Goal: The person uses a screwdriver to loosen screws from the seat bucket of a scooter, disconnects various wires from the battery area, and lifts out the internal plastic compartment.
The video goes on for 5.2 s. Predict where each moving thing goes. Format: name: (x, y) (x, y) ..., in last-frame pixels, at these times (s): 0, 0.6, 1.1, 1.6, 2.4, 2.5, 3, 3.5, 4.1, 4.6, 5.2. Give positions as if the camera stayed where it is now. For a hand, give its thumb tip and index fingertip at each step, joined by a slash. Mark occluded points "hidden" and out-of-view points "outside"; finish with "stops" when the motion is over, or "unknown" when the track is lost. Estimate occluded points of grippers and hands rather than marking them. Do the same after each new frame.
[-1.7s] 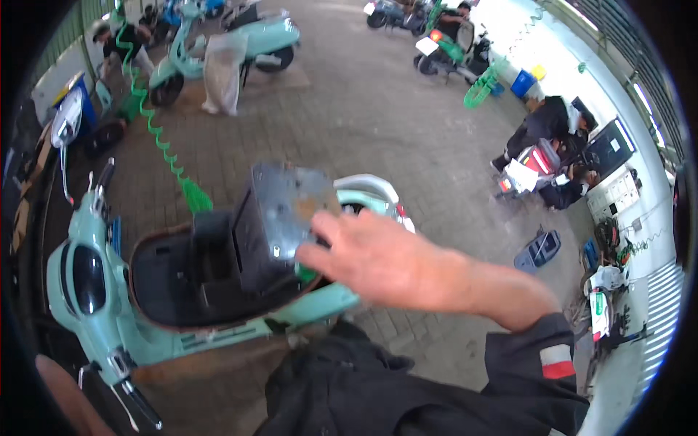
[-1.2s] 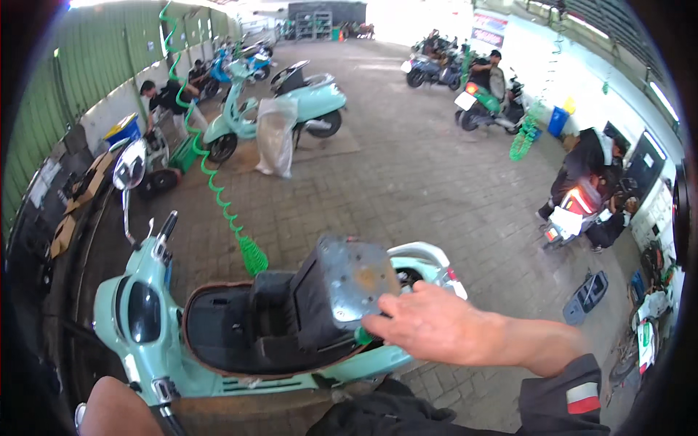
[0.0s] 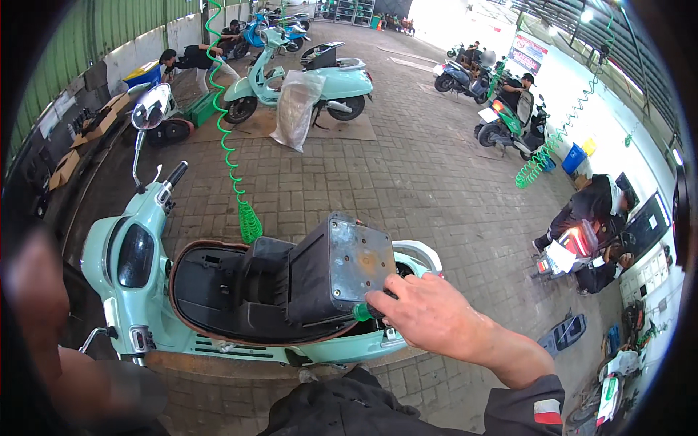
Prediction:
green and black handled screwdriver: (363, 312) (364, 313) (360, 312) (351, 318) (509, 265) (502, 257) (462, 235) (447, 225) (445, 222) (410, 214) (391, 208)
left hand: (125, 354)/(104, 271) (168, 413)/(143, 335) unknown
right hand: (394, 312)/(385, 304) (397, 315)/(378, 300) (398, 314)/(384, 300) (375, 336)/(383, 309) (532, 261)/(531, 255) (523, 252)/(521, 247) (483, 227)/(479, 222) (469, 214)/(464, 207) (467, 220)/(462, 204) (435, 215)/(425, 197) (422, 211)/(405, 196)

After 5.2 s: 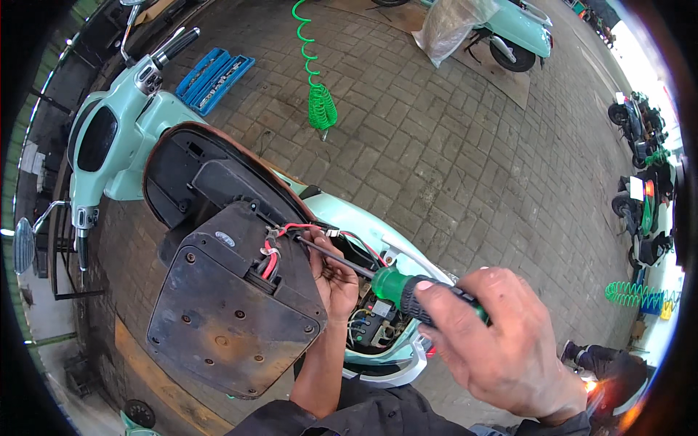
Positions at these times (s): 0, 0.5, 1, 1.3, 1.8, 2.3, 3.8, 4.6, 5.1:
green and black handled screwdriver: (386, 283) hidden hidden hidden hidden hidden (292, 273) (297, 270) (292, 228)
left hand: (306, 250)/(305, 232) (358, 417)/(293, 373) (289, 298)/(258, 256) (281, 236)/(245, 197) (326, 304)/(282, 219) (283, 274)/(261, 223) (325, 283)/(286, 227) (311, 279)/(260, 216) (305, 270)/(259, 208)
right hand: (438, 334)/(426, 294) (350, 406)/(312, 333) (340, 352)/(312, 304) (328, 373)/(291, 335) (309, 344)/(273, 315) (276, 326)/(302, 286) (339, 236)/(338, 201) (290, 325)/(333, 272) (291, 320)/(314, 281)

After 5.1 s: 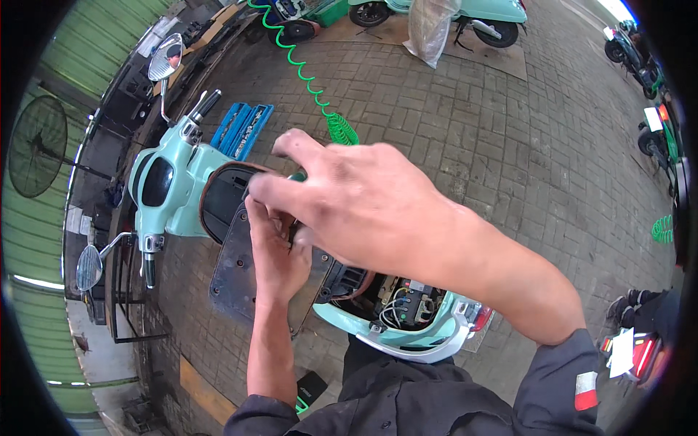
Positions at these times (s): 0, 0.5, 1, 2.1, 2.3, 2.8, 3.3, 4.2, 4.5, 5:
green and black handled screwdriver: (297, 180) hidden hidden hidden hidden (330, 238) (489, 295) (390, 328) (398, 316) (396, 306)
left hand: (319, 221)/(282, 181) (318, 217)/(277, 179) (324, 220)/(284, 180) (311, 209)/(268, 168) (315, 208)/(270, 169) (344, 207)/(338, 174) (473, 288)/(467, 256) (396, 294)/(371, 296) (404, 285)/(400, 289) (373, 244)/(372, 254)
right hand: (296, 222)/(302, 190) (291, 212)/(304, 187) (299, 208)/(321, 182) (301, 209)/(299, 187) (305, 207)/(302, 187) (340, 205)/(364, 185) (554, 342)/(572, 316) (620, 278)/(618, 272) (600, 266)/(601, 266) (498, 116)/(493, 110)

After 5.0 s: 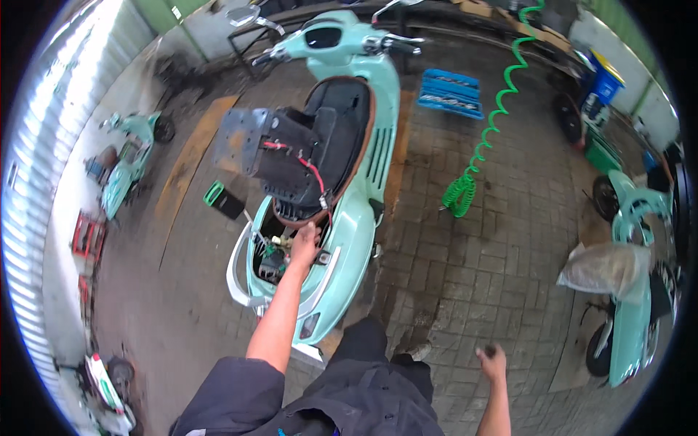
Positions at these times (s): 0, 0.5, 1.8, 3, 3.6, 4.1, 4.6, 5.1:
red and black cable with connector: (324, 203) (326, 208) (337, 203) (328, 215) (322, 212) (341, 216) (319, 229) (307, 192)
left hand: (311, 222)/(313, 225) (324, 211)/(333, 217) (330, 209)/(347, 217) (339, 231)/(329, 225) (335, 217)/(325, 212) (349, 238)/(340, 225) (315, 252)/(306, 246) (220, 195)/(210, 200)
right hand: (477, 353)/(488, 348) (342, 233)/(357, 212) (334, 230)/(350, 213) (336, 213)/(332, 213) (328, 205)/(324, 206) (330, 215)/(328, 211) (386, 193)/(390, 200) (409, 116)/(413, 126)

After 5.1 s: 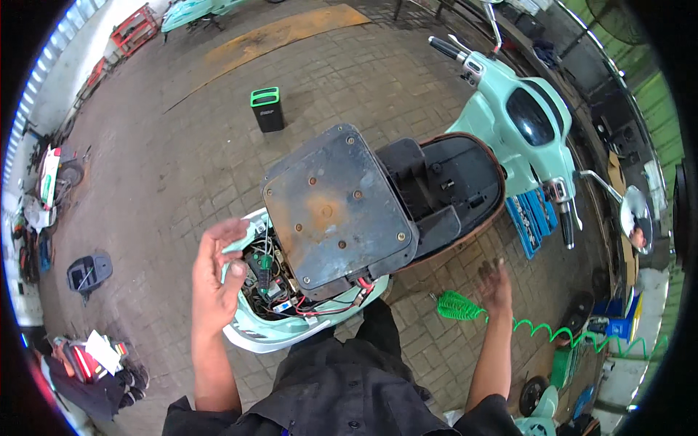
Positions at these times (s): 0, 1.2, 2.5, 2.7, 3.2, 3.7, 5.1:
black plastic seat bucket: (344, 213) (276, 212) (371, 213) (362, 211) (331, 216) (329, 222) (335, 207)
brown scooter seat with black underside: (460, 183) (485, 75) (485, 113) (475, 106) (459, 113) (442, 139) (433, 134)
red and black cable with connector: (351, 302) (351, 302) (351, 302) (351, 302) (351, 288) (349, 290) (358, 283)
left hand: (248, 262)/(232, 221) (159, 218)/(191, 208) (307, 217)/(314, 230) (297, 222)/(306, 224) (312, 318)/(308, 310) (334, 324)/(306, 310) (372, 290)/(364, 280)
right hand: (499, 262)/(490, 260) (609, 162)/(607, 145) (527, 176)/(566, 155) (506, 178)/(564, 154) (481, 195)/(548, 166) (458, 230)/(543, 202) (437, 226)/(532, 182)

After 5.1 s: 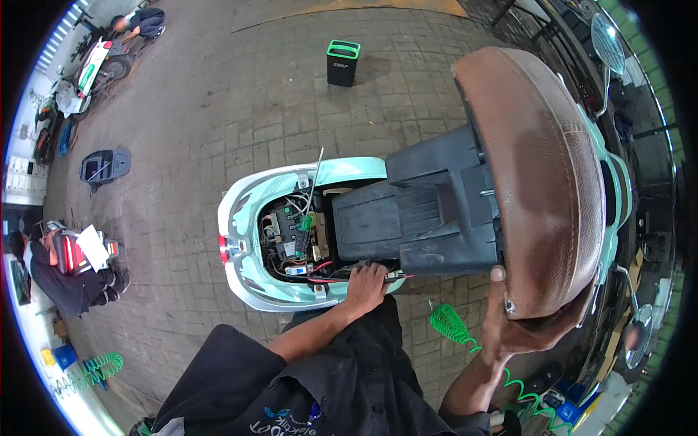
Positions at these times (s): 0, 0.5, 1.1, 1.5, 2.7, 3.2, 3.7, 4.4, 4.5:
black plastic seat bucket: (420, 213) (386, 207) (345, 227) hidden (354, 237) (369, 216) (370, 242) (368, 232) (368, 233)
brown scooter seat with black underside: (540, 183) (498, 177) (440, 222) (378, 237) hidden hidden hidden (579, 198) (579, 198)
red and black cable with connector: (382, 276) (377, 268) (348, 273) hidden hidden hidden hidden hidden hidden
left hand: (387, 284)/(384, 271) (379, 271)/(378, 270) (385, 288)/(386, 269) (385, 267)/(374, 244) (320, 255)/(309, 205) (298, 242)/(279, 206) (315, 266)/(289, 227) (316, 251)/(290, 214) (311, 250)/(290, 213)
right hand: (503, 271)/(597, 273) (471, 295)/(573, 298) (412, 334)/(489, 348) (365, 350)/(382, 364) unknown

